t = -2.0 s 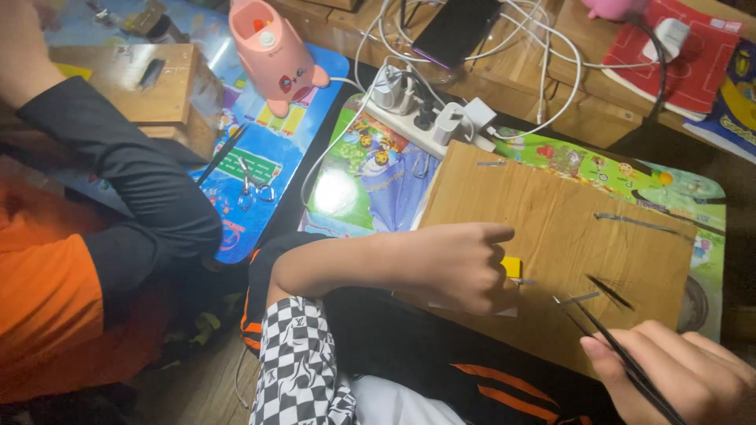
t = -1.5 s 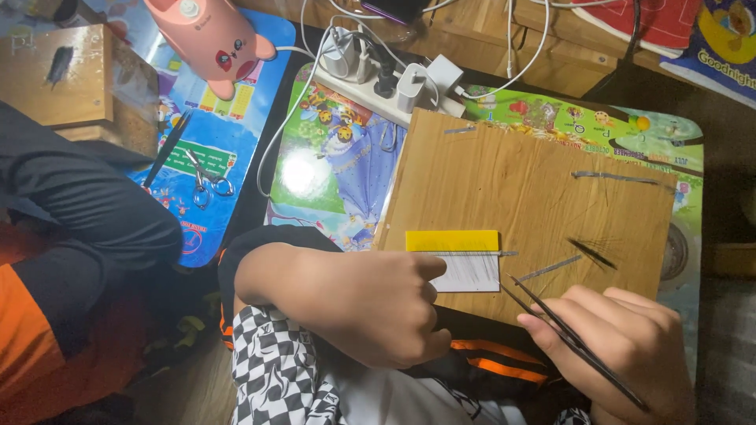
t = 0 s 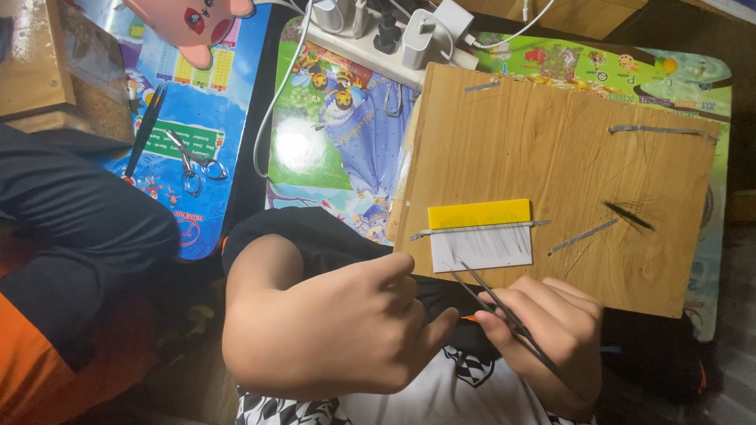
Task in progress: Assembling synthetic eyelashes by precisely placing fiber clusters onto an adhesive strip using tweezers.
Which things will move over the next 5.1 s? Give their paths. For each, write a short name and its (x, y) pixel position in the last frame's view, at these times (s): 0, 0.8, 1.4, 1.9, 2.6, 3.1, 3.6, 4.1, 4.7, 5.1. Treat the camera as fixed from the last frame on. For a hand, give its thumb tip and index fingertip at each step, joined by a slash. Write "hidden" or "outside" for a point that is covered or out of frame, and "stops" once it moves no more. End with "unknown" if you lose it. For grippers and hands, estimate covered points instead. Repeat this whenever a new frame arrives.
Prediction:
black tweezers: (516, 325) (513, 322) (638, 314) (650, 323) (611, 272) (630, 305) (616, 335) (609, 323) stops
left hand: (414, 330)/(420, 320) (404, 338)/(445, 312) (486, 278)/(468, 277) (604, 236)/(685, 214) (564, 253)/(648, 178) (558, 245)/(639, 170) (535, 123)/(599, 110) (539, 136)/(579, 127) (535, 140)/(573, 126) (552, 139)/(589, 117)
right hand: (479, 315)/(490, 311) (483, 309)/(489, 305) (623, 285)/(597, 309) (654, 304)/(607, 320) (621, 278)/(591, 297) (638, 293)/(592, 301) (596, 314)/(580, 305) (585, 306)/(584, 314) (591, 305)/(573, 308) (593, 309)/(575, 312)

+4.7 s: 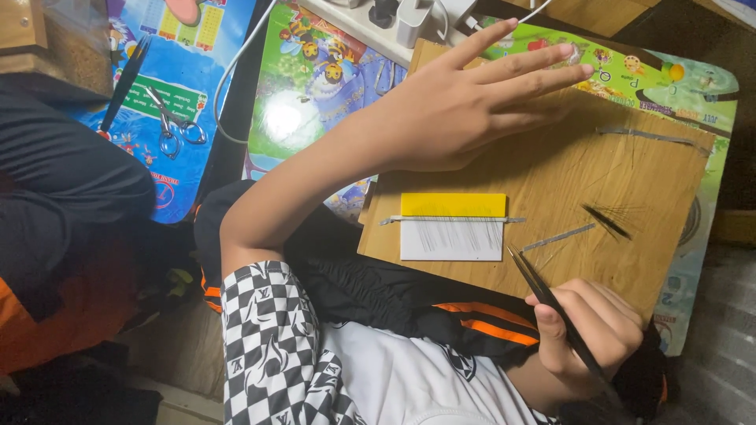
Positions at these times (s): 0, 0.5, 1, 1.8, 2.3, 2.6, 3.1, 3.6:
left hand: (515, 130)/(557, 119) (532, 130)/(574, 110) (527, 130)/(567, 112) (521, 119)/(564, 109) (522, 123)/(561, 111) (522, 122)/(568, 107) (523, 127)/(559, 114) (524, 135)/(572, 114)
right hand: (546, 305)/(532, 307) (547, 309)/(533, 311) (546, 307)/(533, 312) (543, 311)/(533, 310) (540, 310)/(531, 308) (542, 312)/(533, 306) (545, 306)/(531, 305) (556, 326)/(534, 319)

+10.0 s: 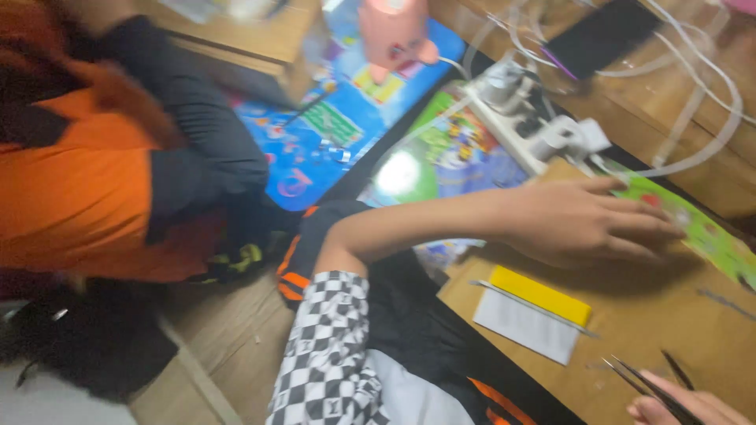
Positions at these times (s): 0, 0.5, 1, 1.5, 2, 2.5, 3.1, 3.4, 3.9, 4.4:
black tweezers: (671, 405) outside outside outside outside outside outside outside (683, 424) (680, 424)
left hand: (628, 263)/(670, 262) (642, 259)/(683, 260) (643, 257)/(682, 254) (645, 254)/(680, 254) (647, 254)/(682, 252) (650, 253)/(677, 249) (645, 254)/(684, 251) (642, 256)/(671, 253) (638, 257)/(659, 256) (643, 258)/(664, 256)
right hand: (650, 413)/(644, 398) (646, 396)/(636, 379) (636, 387)/(627, 376) (633, 388)/(624, 379) (637, 390)/(628, 378) (634, 391)/(626, 380) (624, 384)/(621, 375) (627, 384)/(619, 377) (623, 379)/(616, 377) (621, 378)/(615, 384)

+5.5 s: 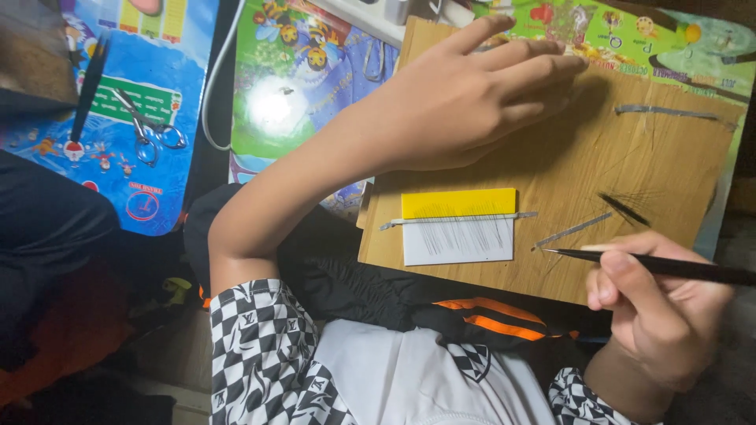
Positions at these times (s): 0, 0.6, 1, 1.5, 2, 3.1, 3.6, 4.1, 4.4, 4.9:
black tweezers: (657, 266) (725, 323) (733, 329) (703, 325) (616, 302) (600, 301) (601, 300) (606, 302) stops
left hand: (537, 110)/(570, 92) (503, 216)/(506, 205) (458, 230)/(434, 222) (408, 279)/(416, 247) (410, 285)/(381, 243) (426, 239)/(376, 237) (420, 248)/(361, 236) (416, 261)/(382, 236) (426, 257)/(410, 236) (426, 260)/(430, 234)
right hand: (615, 255)/(604, 256) (659, 268)/(673, 254) (672, 273)/(693, 259) (648, 260)/(670, 249) (558, 261)/(563, 248) (551, 254)/(556, 246) (555, 250)/(558, 245) (561, 252)/(565, 248) (551, 257)/(556, 251) (550, 260)/(553, 253)

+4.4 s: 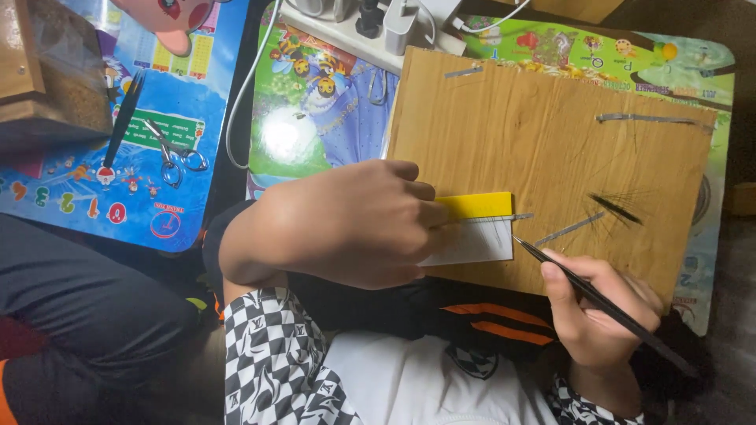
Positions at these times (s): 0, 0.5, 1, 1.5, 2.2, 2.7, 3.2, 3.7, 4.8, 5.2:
black tweezers: (602, 303) (600, 305) (599, 305) (599, 306) (600, 306) (613, 303) (698, 311) outside outside outside
left hand: (429, 260)/(414, 242) (429, 263)/(433, 239) (432, 261)/(418, 239) (425, 282)/(426, 248) (424, 277)/(412, 252) (427, 272)/(394, 260) (445, 286)/(429, 262) (465, 297)/(438, 293) (614, 264)/(627, 245) (472, 342)/(547, 338)
right hand: (549, 260)/(554, 254) (548, 262)/(551, 256) (553, 265)/(555, 259) (550, 269)/(551, 263) (553, 266)/(552, 262) (573, 270)/(572, 263) (649, 263)/(643, 256) (684, 239)/(699, 221) (687, 243)/(684, 224) (688, 274)/(692, 250)

